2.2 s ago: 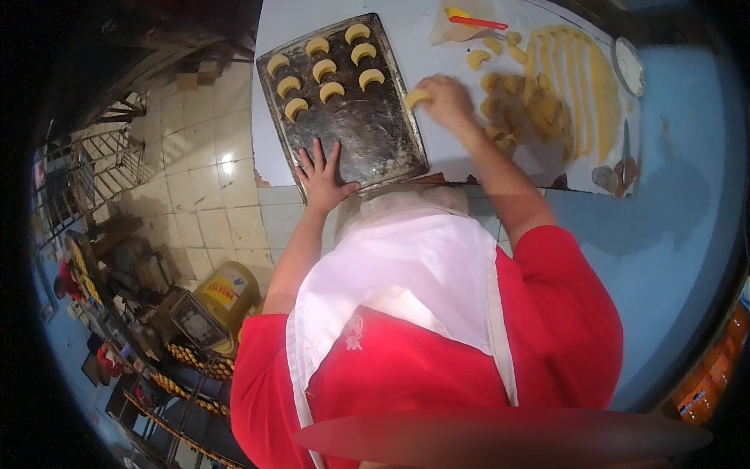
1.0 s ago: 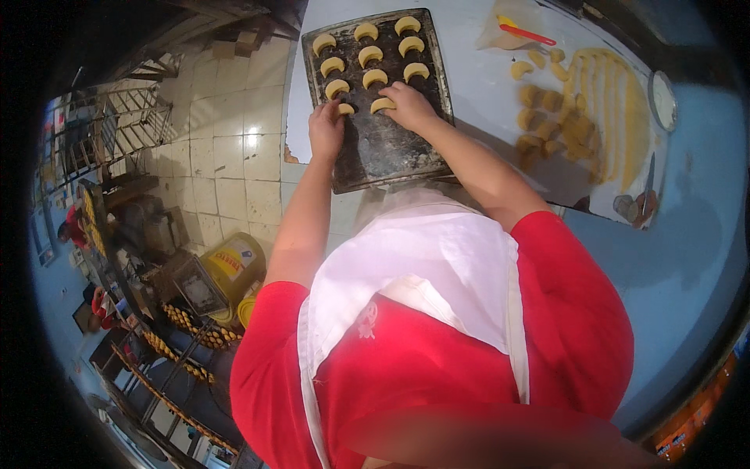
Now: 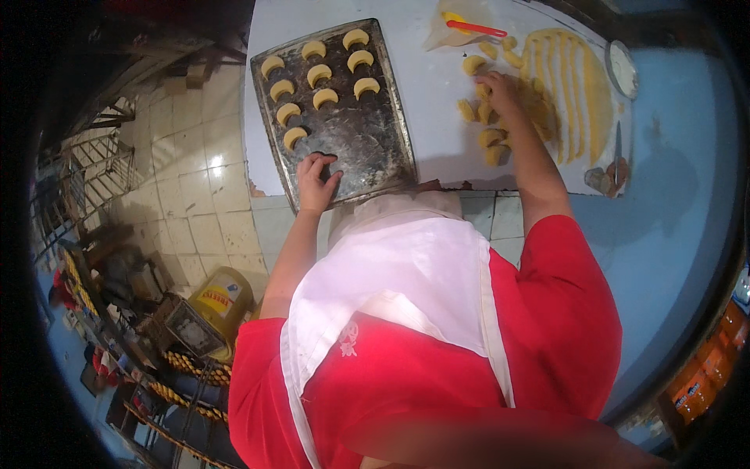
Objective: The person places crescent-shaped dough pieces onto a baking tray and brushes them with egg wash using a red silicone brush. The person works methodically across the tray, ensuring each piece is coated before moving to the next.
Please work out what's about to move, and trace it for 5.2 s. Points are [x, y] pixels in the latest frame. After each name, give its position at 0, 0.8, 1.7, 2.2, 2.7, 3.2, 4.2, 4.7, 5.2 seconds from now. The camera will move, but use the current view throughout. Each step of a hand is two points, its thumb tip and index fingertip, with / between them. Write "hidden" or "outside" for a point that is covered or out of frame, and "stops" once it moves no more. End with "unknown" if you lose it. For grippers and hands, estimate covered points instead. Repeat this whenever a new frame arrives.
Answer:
crescent dough piece: [482, 90] [333, 124] stops
crescent dough piece: hidden hidden hidden [481, 126] [394, 158] [382, 161] [305, 154] stops
crescent dough piece: hidden hidden hidden [460, 124] [460, 124] [458, 120] [368, 147] [346, 149] [345, 150]
left hand: [338, 175]/[333, 160] [341, 177]/[335, 162] [339, 170]/[333, 156] [337, 167]/[332, 154] [330, 167]/[330, 154] [369, 163]/[366, 147] [303, 163]/[299, 149] [336, 147]/[324, 131] [362, 119]/[357, 108]
right hand: [486, 86]/[478, 75] [434, 74]/[429, 57] [402, 114]/[398, 98] [492, 127]/[484, 113] [397, 162]/[398, 149] [449, 125]/[455, 111] [377, 148]/[370, 138] [465, 150]/[460, 134] [496, 169]/[490, 159]

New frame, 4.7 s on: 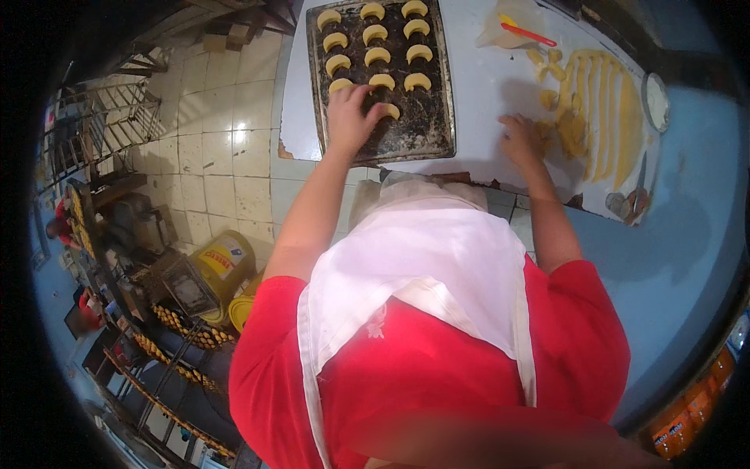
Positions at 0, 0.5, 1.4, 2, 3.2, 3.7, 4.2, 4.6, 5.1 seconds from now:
crescent dough piece: hidden [523, 161] [430, 110] stops
crescent dough piece: hidden hidden [538, 129] [409, 138] [347, 144] stops
crescent dough piece: hidden hidden hidden [551, 99] [544, 96] [529, 121] [428, 138] stops
left hand: [380, 106]/[370, 88] [408, 86]/[405, 76] [373, 154]/[376, 143] [392, 153]/[392, 129] [343, 154]/[342, 136] [372, 152]/[376, 127] [385, 149]/[389, 131] [384, 117]/[391, 101] [342, 119]/[341, 99]
right hand: [503, 135]/[500, 119] [530, 161]/[525, 150] [544, 130]/[542, 118] [454, 137]/[449, 122] [546, 100]/[542, 85] [526, 127]/[531, 113] [429, 145]/[426, 129] [434, 116]/[430, 98] [419, 86]/[420, 69]

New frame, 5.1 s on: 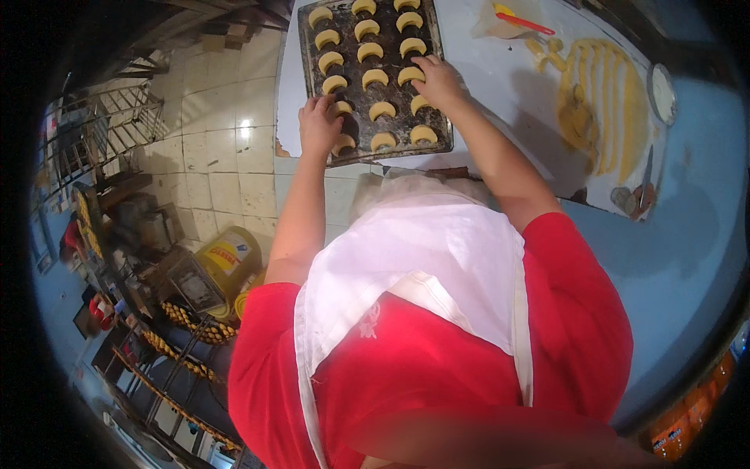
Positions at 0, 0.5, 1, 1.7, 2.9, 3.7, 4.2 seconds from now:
translucent plastic egg wash jug: [505, 18] [505, 18] [505, 18] [505, 18] [505, 18] [505, 18] [498, 33]
red silicone brush: [523, 22] [523, 22] [523, 22] [523, 22] [523, 22] [523, 22] [518, 47]
left hand: [337, 116]/[335, 96] [331, 108]/[330, 90] [332, 96]/[335, 81] [305, 108]/[302, 93] [390, 152]/[396, 134] [474, 47]/[469, 13] [482, 56]/[474, 46]
right hand: [414, 80]/[415, 63] [426, 66]/[423, 50] [415, 52]/[409, 39] [447, 88]/[446, 74] [385, 350]/[369, 368] [624, 347]/[638, 367] [530, 59]/[539, 42]

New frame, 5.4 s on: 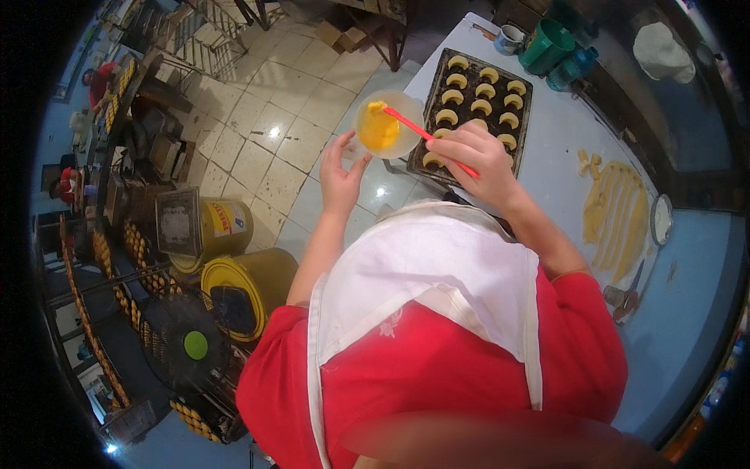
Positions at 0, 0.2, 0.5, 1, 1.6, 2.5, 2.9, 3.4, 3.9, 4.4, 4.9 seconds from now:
translucent plastic egg wash jug: [388, 123] [393, 121] [400, 115] [416, 107] [410, 105] [386, 126] [381, 134] [374, 142] [368, 150] stops
red silicone brush: [422, 132] [429, 127] [439, 122] [459, 113] [462, 109] [483, 81] [478, 97] [455, 129] [462, 146] [442, 152] [468, 152]
left hand: [369, 156]/[353, 132] [375, 152]/[359, 128] [384, 146]/[370, 122] [400, 133]/[388, 109] [397, 125]/[382, 111] [374, 150]/[358, 137] [369, 160]/[353, 145] [362, 168]/[348, 154] [354, 175]/[340, 161] stops
right hand: [441, 157]/[433, 146] [447, 150]/[440, 138] [456, 140]/[450, 130] [471, 120]/[466, 111] [494, 112]/[482, 111] [491, 73]/[492, 74] [482, 88]/[482, 89] [462, 121]/[462, 122] [462, 137]/[464, 138] [448, 148]/[447, 146] [469, 140]/[470, 142]

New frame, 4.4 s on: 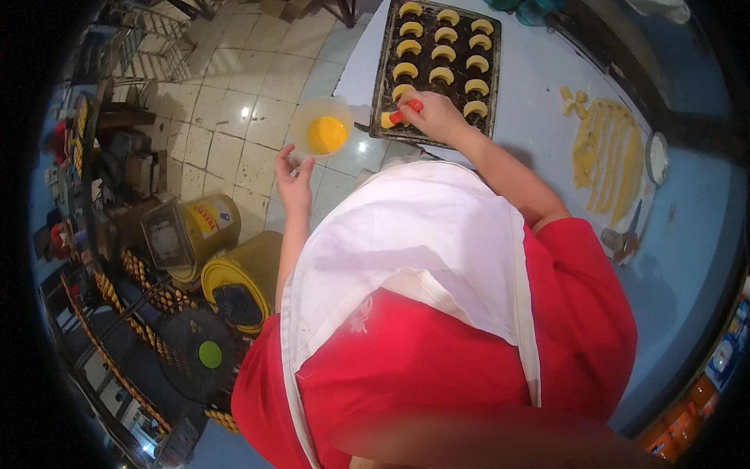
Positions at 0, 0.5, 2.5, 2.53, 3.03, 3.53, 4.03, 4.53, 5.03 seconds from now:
translucent plastic egg wash jug: [322, 128] [322, 126] [346, 104] [347, 104] stops
red silicone brush: [402, 114] [433, 106] [440, 67] [442, 68] [419, 38] [441, 33] [426, 20] [436, 8] [417, 2]
left hand: [311, 160]/[293, 146] [312, 158]/[294, 144] [334, 132]/[317, 119] [334, 131]/[317, 117] [335, 124]/[317, 110] stops
right hand: [406, 110]/[405, 106] [431, 95]/[433, 96] [439, 53]/[441, 56] [442, 51]/[444, 54] [429, 27]/[430, 26] [439, 23]/[440, 25] [428, 12]/[430, 11] outside outside

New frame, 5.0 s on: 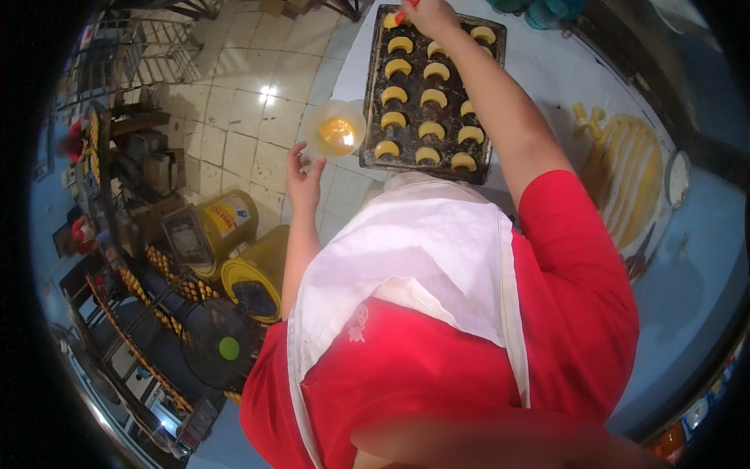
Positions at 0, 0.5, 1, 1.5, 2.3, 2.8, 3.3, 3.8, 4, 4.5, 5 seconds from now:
translucent plastic egg wash jug: [335, 129] [336, 129] [345, 125] [337, 127] [344, 120] [333, 113] stops
red silicone brush: [403, 13] [419, 9] [366, 116] [354, 148] [389, 139] [463, 92] [459, 66] [460, 14] [475, 21] [452, 126] [449, 152]
left hand: [324, 159]/[306, 144] [324, 159]/[307, 144] [335, 160]/[315, 139] [328, 162]/[306, 144] [329, 155]/[308, 136] [319, 144]/[302, 130] stops
right hand: outside outside [366, 101]/[369, 100] [375, 166]/[364, 157] [418, 145]/[410, 139] [479, 84]/[474, 86] [468, 49]/[471, 52] [467, 2]/[472, 3] [473, 5]/[479, 11] [456, 109]/[461, 110] [451, 145]/[454, 142]

